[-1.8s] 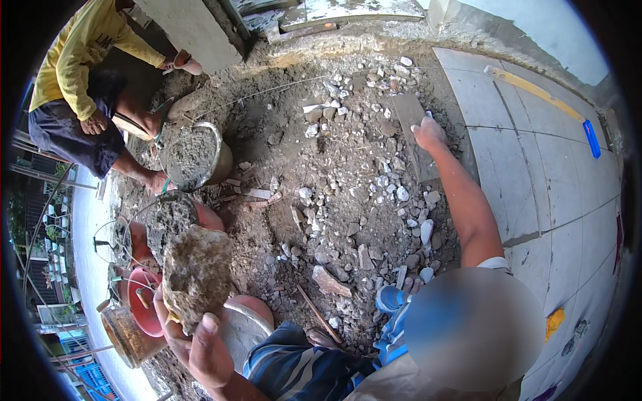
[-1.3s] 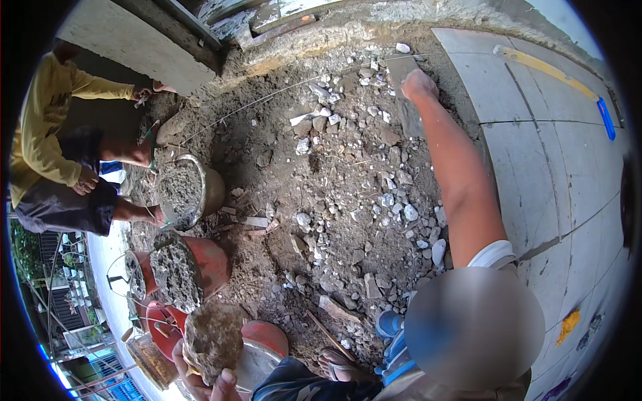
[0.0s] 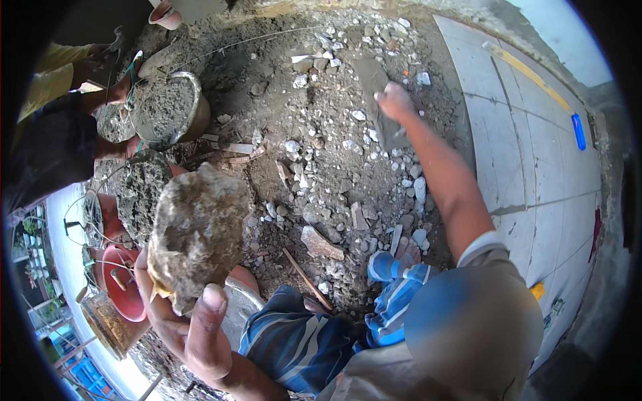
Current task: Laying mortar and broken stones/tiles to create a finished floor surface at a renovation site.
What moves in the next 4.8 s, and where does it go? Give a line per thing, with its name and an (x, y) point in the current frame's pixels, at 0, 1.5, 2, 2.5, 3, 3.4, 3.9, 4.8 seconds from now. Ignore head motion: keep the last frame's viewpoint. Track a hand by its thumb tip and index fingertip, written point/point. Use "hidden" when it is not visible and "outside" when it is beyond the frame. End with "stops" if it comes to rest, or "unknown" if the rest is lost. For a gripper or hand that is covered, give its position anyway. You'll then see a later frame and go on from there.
rectangular plastering trowel: (381, 100) (368, 246) (360, 243) (385, 203) (423, 333) (423, 350) (426, 345) (417, 347)
large rough tan stone: (199, 236) (378, 332) (346, 348) (368, 341) (386, 325) (429, 300) (439, 295) (428, 304)
left hand: (212, 291)/(157, 235) (370, 346)/(354, 338) (348, 359)/(325, 353) (366, 353)/(346, 347) (372, 336)/(355, 327) (409, 317)/(399, 300) (424, 304)/(421, 285) (411, 307)/(423, 292)
right hand: (375, 93)/(384, 91) (373, 245)/(373, 254) (363, 240)/(365, 251) (392, 199)/(390, 207) (424, 337)/(428, 339) (420, 360)/(427, 358) (423, 357)/(429, 356) (407, 363)/(406, 366)

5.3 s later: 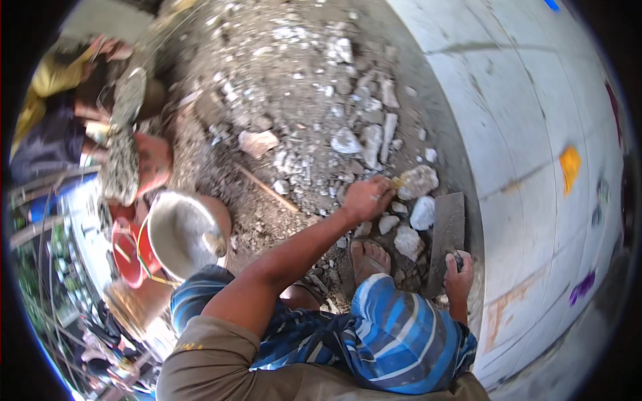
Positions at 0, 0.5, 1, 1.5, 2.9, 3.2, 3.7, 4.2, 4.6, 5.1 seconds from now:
rectangular plastering trowel: (446, 241) (323, 172) (306, 113) (358, 134) (403, 111) (386, 88) (286, 86) (303, 134) (277, 59) (305, 84)
pinkish broken brick chunk: (258, 143) (258, 143) (258, 143) (255, 144) (256, 144) (260, 155) (279, 190) (292, 217) (306, 216) (303, 219)
left hand: (393, 194)/(389, 189) (279, 131)/(276, 133) (273, 154)/(246, 138) (277, 139)/(244, 139) (276, 143)/(243, 141) (281, 158)/(245, 149) (297, 209)/(271, 178) (310, 232)/(281, 207) (324, 224)/(292, 200) (286, 204)/(277, 204)
right hand: (451, 254)/(459, 249) (334, 167)/(337, 176) (316, 102)/(318, 119) (371, 128)/(367, 142) (410, 110)/(417, 102) (389, 82)/(397, 77) (283, 76)/(290, 70) (319, 135)/(321, 124) (283, 68)/(287, 60) (310, 86)/(315, 79)

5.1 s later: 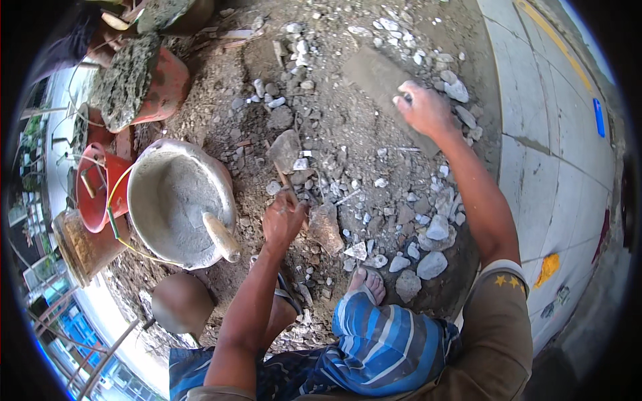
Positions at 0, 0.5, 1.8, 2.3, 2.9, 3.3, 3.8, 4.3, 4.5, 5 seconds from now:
rectangular plastering trowel: (391, 98) (408, 129) (403, 85) (367, 121) (362, 293) (398, 289) (369, 296) (295, 391) (281, 383) (272, 354)
wooden-handled hammer: hidden hidden hidden hidden hidden hidden hidden hidden (256, 350) (288, 359)
left hand: (304, 204)/(292, 199) (294, 215)/(282, 208) (284, 365)/(278, 320) (302, 345)/(298, 284) (283, 369)/(285, 359) (283, 378)/(287, 366) (270, 368)/(273, 358) (273, 381)/(280, 373) outside/(275, 391) (269, 400)/(271, 384)
right hand: (397, 104)/(403, 99) (414, 149)/(421, 139) (409, 99)/(416, 97) (377, 123)/(377, 123) (358, 299)/(359, 301) (392, 291)/(391, 296) (361, 303)/(360, 301) (285, 378)/(297, 382) (260, 355)/(268, 354) (275, 357)/(274, 358)

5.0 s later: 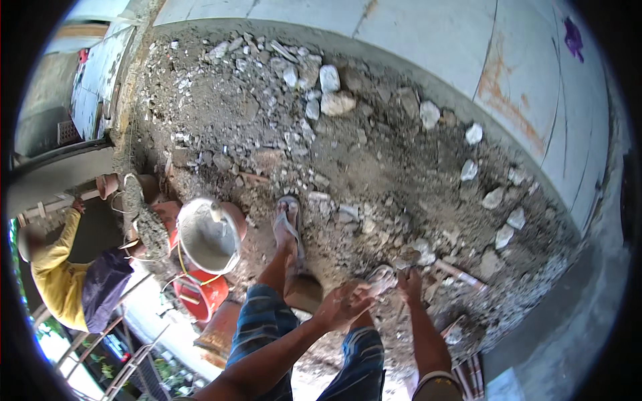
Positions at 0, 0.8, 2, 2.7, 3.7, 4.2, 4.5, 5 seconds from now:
wooden-handled hammer: (407, 263) (342, 101) (333, 96) (352, 112) (356, 44) outside (332, 84) (345, 90)
left hand: (372, 303)/(365, 285) (356, 283)/(351, 272) (347, 259)/(342, 250) (340, 277)/(345, 264) (337, 275)/(341, 261) (338, 279)/(341, 260) (337, 279)/(341, 267) (336, 269)/(343, 256)
right hand: (398, 273)/(403, 275) (342, 128)/(351, 131) (341, 123)/(349, 118) (354, 136)/(368, 136) (335, 73)/(329, 80) (327, 43)/(310, 45) (336, 98)/(342, 108) (355, 116)/(364, 125)

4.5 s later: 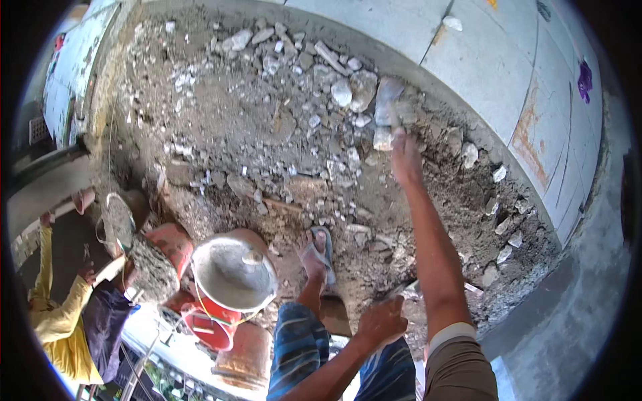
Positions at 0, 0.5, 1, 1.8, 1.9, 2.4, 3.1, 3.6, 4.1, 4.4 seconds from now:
wooden-handled hammer: (397, 115) (402, 120) (396, 115) (374, 68) (430, 43) (390, 86) (382, 66) (371, 107) (433, 197) (423, 243)
left hand: (399, 319)/(398, 306) (401, 312)/(402, 297) (402, 313)/(403, 292) (392, 311)/(392, 297) (393, 311)/(394, 294) (392, 316)/(392, 297) (390, 322)/(390, 306) (377, 316)/(377, 305) (391, 326)/(390, 313) (398, 310)/(391, 298)
right hand: (398, 132)/(395, 139) (407, 150)/(411, 158) (398, 133)/(398, 140) (388, 105)/(379, 124) (411, 98)/(386, 111) (395, 126)/(381, 142) (382, 114)/(368, 131) (376, 147)/(367, 168) (426, 219)/(415, 233) (417, 272)/(404, 285)

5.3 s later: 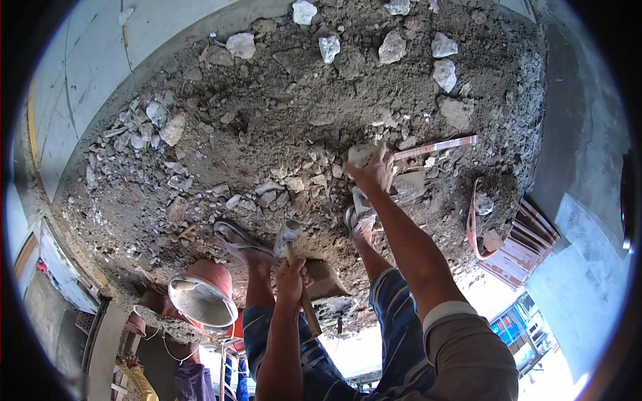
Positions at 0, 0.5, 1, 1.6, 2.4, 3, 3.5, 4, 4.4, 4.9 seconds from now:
wooden-handled hammer: (290, 248) (280, 245) (273, 231) hidden hidden outside (364, 22) (379, 45) (375, 136) (377, 40)
chunky white stone: (363, 156) (377, 75) (358, 22) stops
small white stone fragment: (125, 15) (125, 15) (125, 15) (125, 15) (125, 15) (125, 15) (125, 15) (125, 15) (139, 19) (270, 35)
left hand: (300, 259)/(300, 265) (295, 258)/(294, 262) (291, 248)/(287, 254) (307, 280)/(296, 270) (350, 277)/(338, 267) (352, 266)/(335, 252) (338, 258)/(322, 244) (133, 36)/(115, 32) (145, 24)/(142, 11) (264, 52)/(266, 27)
right hand: (345, 169)/(382, 149) (354, 83)/(394, 64) (301, 177)/(316, 174) unknown

